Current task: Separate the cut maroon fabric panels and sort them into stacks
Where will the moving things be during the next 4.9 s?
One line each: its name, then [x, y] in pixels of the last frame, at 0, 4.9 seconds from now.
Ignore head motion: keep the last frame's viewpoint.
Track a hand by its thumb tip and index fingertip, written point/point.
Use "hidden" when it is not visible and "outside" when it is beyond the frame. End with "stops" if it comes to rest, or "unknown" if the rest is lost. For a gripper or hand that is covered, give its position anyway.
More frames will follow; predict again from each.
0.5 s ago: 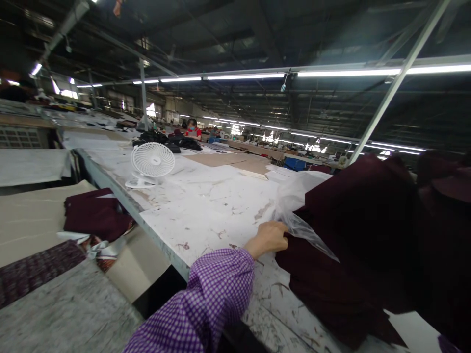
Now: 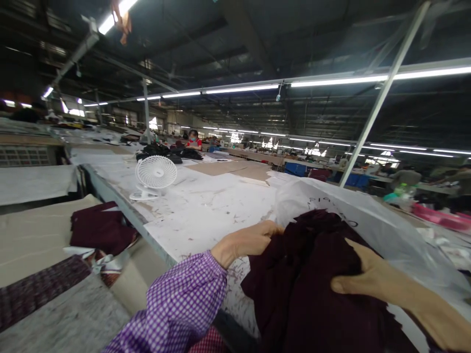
translucent plastic bag of maroon fabric: [353, 221] [359, 240]
thick bundle of maroon fabric panels: [320, 289] [386, 346]
left hand: [286, 256]/[285, 260] [312, 202]/[318, 198]
right hand: [329, 281]/[307, 245] [407, 324]/[369, 289]

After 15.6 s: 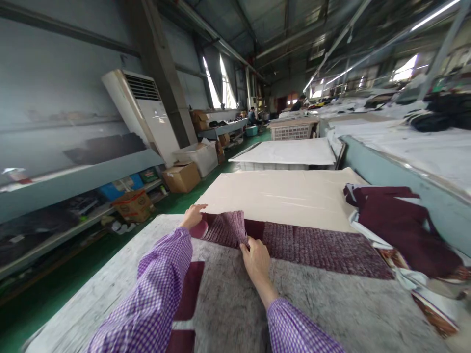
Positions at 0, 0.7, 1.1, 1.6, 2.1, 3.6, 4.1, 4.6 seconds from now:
left hand: [202, 213]/[207, 204] [205, 218]/[211, 216] [204, 219]/[210, 218] [205, 221]/[207, 220] [192, 225]/[200, 219] [205, 221]/[217, 211] unknown
right hand: [245, 244]/[245, 241] [236, 244]/[234, 246] [238, 246]/[232, 242] [239, 246]/[229, 240] [237, 243]/[229, 239] [279, 225]/[285, 230] [282, 228]/[289, 231] [281, 226]/[286, 229]

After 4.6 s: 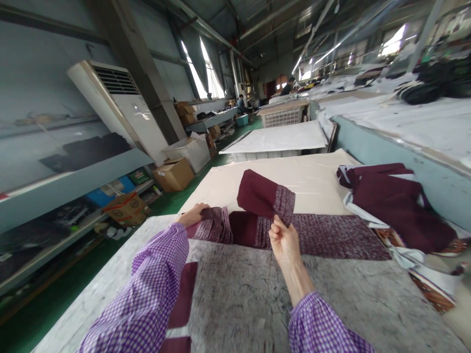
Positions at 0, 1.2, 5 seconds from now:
maroon panel stack with speckled end: [265, 197] [238, 207] hidden
maroon panel stack with clipped corners: [210, 225] [198, 222] [210, 286]
left hand: [200, 217]/[211, 212] [197, 218]/[197, 215] unknown
right hand: [274, 219]/[280, 220] [248, 226]/[254, 224] unknown

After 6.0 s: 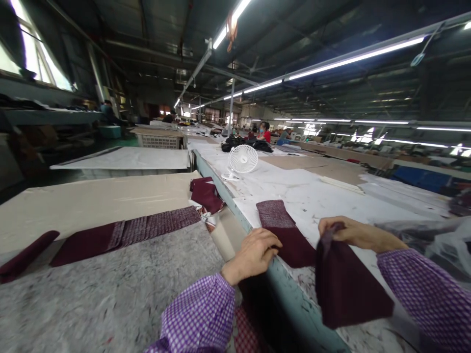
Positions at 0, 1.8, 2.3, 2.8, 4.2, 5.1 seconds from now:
maroon panel stack with clipped corners: [28, 255] hidden [40, 218] [285, 294] outside outside

